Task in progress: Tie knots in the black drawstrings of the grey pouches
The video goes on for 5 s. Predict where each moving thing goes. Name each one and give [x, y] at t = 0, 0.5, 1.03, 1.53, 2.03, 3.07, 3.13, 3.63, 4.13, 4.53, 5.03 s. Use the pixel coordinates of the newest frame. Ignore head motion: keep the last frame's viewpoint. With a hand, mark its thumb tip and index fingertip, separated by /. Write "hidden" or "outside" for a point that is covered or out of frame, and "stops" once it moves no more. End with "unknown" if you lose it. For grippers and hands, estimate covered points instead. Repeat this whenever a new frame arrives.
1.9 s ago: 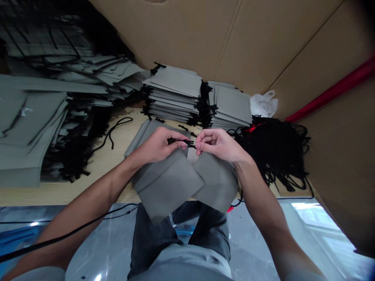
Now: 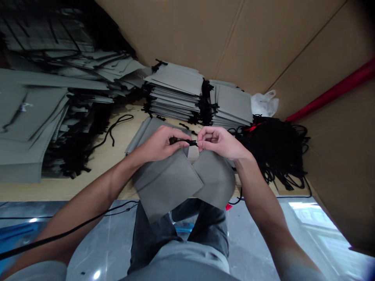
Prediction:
grey drawstring pouch: [166, 183] [166, 184] [169, 183] [180, 167] [185, 126] [169, 177] [169, 178] [173, 181] stops
grey drawstring pouch: [214, 178] [218, 175] [220, 169] [226, 176] [229, 175] [218, 172] [217, 172] [207, 175] stops
left hand: [191, 145]/[193, 141] [192, 145]/[191, 144] [191, 142]/[189, 142] [182, 123]/[175, 128] unknown
right hand: [196, 146]/[199, 144] [195, 141]/[199, 140] [207, 140]/[208, 136] [209, 154]/[196, 148] [212, 128]/[208, 127] [203, 138]/[204, 135] [201, 141]/[204, 138] [193, 140]/[197, 136] [194, 138]/[192, 137] stops

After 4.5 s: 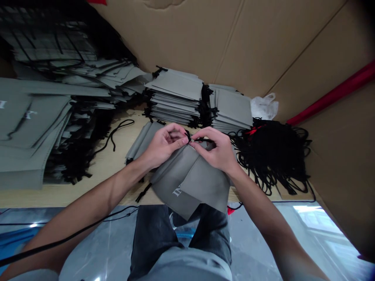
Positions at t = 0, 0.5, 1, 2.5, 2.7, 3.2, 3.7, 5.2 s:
grey drawstring pouch: [176, 184] [177, 185] [178, 186] [179, 189] [180, 192] [179, 192] [180, 193] [172, 182]
grey drawstring pouch: [207, 180] [209, 179] [211, 178] [207, 182] [213, 182] [211, 190] [213, 183] [203, 183]
left hand: [192, 142]/[186, 136] [194, 141]/[189, 140] [189, 145]/[190, 143] [188, 149]/[190, 150] [187, 152]/[189, 154] [188, 151]/[189, 150] [189, 152]/[189, 155] [194, 148]/[193, 142]
right hand: [193, 143]/[192, 141] [193, 143]/[192, 142] [195, 144]/[192, 142] [196, 148]/[192, 145] [196, 150]/[191, 151] [194, 149]/[191, 146] [195, 150]/[191, 150] [198, 143]/[198, 140]

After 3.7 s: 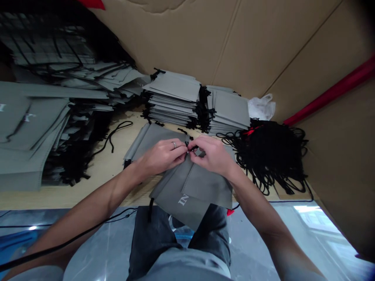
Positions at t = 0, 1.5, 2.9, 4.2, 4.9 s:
grey drawstring pouch: [177, 194] [169, 183] [163, 185] stops
grey drawstring pouch: [210, 183] [200, 183] [210, 187] stops
left hand: [186, 153]/[187, 156] [191, 149]/[190, 143] [191, 153]/[189, 151] [187, 154]/[183, 152] [191, 154]/[187, 148]
right hand: [193, 151]/[189, 151] [195, 144]/[195, 141] [187, 159]/[189, 147] [189, 149]/[189, 147] [189, 149]/[190, 146]

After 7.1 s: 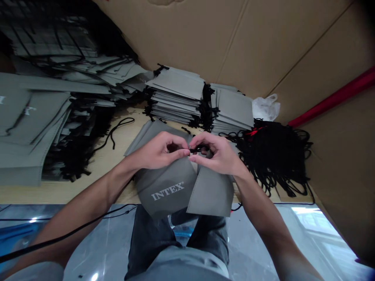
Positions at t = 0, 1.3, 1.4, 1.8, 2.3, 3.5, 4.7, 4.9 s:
grey drawstring pouch: [166, 186] [157, 182] [157, 183] [161, 178] [164, 179] [164, 179] [166, 185] [166, 185]
grey drawstring pouch: [212, 190] [192, 177] [193, 175] [198, 176] [204, 177] [205, 178] [212, 189] [212, 189]
left hand: [191, 155]/[186, 158] [190, 139]/[189, 141] [190, 138]/[188, 141] [189, 135]/[187, 136] [188, 138]/[189, 137] [189, 139]/[190, 138] [191, 152]/[189, 155] [191, 152]/[185, 158]
right hand: [190, 156]/[190, 149] [200, 137]/[203, 132] [199, 138]/[203, 134] [199, 140]/[199, 142] [198, 142]/[195, 146] [196, 143]/[198, 140] [191, 154]/[191, 149] [191, 153]/[189, 149]

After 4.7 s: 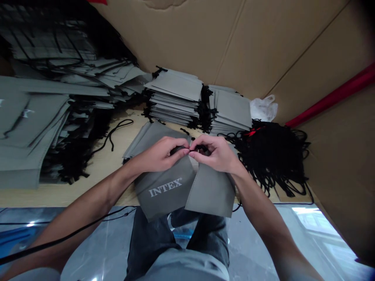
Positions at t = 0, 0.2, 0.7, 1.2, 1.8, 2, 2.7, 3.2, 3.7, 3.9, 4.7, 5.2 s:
grey drawstring pouch: [165, 187] [164, 187] [167, 196] [168, 185] [168, 187] [166, 186] [163, 190] [162, 183] [160, 183] [160, 184] [166, 180] [193, 156]
grey drawstring pouch: [211, 190] [210, 190] [216, 196] [213, 190] [218, 194] [210, 190] [213, 191] [201, 179] [197, 180] [197, 180] [204, 190] [223, 175]
left hand: [189, 153]/[187, 156] [190, 153]/[183, 159] [192, 155]/[183, 162] [191, 148]/[185, 156] [190, 154]/[182, 159] [190, 154]/[183, 159] [191, 154]/[184, 159] [188, 140]/[186, 146] [188, 140]/[186, 147] [189, 141]/[186, 148] [193, 148]/[186, 141] [175, 142]/[191, 138]
right hand: [190, 155]/[189, 150] [189, 154]/[187, 150] [192, 158]/[192, 150] [194, 150]/[193, 144] [192, 157]/[191, 145] [189, 156]/[189, 150] [191, 156]/[191, 150] [197, 144]/[198, 138] [194, 147]/[195, 148] [194, 146]/[196, 148] [187, 158]/[188, 157] [217, 130]/[216, 134]

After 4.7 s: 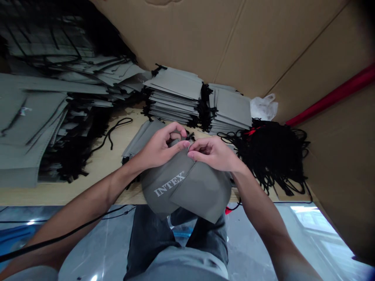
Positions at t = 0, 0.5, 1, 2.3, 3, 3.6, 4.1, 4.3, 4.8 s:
grey drawstring pouch: [165, 180] [192, 155] [199, 192] [174, 195] [173, 198] [174, 191] [181, 189] [181, 191] [176, 191]
grey drawstring pouch: [203, 190] [222, 174] hidden [216, 179] [216, 183] [218, 180] [224, 189] [225, 187] [219, 180]
left hand: [193, 147]/[185, 140] [174, 141]/[190, 138] [185, 146]/[190, 137] [191, 148]/[183, 156] [192, 153]/[181, 160] [191, 149]/[187, 153] [193, 152]/[188, 146] [194, 155]/[188, 149] [194, 152]/[189, 153]
right hand: [186, 157]/[187, 157] [216, 130]/[216, 133] [213, 137]/[213, 145] [193, 146]/[193, 146] [191, 152]/[190, 150] [193, 146]/[192, 143] [191, 148]/[190, 149] [191, 150]/[190, 150] [194, 149]/[195, 142]

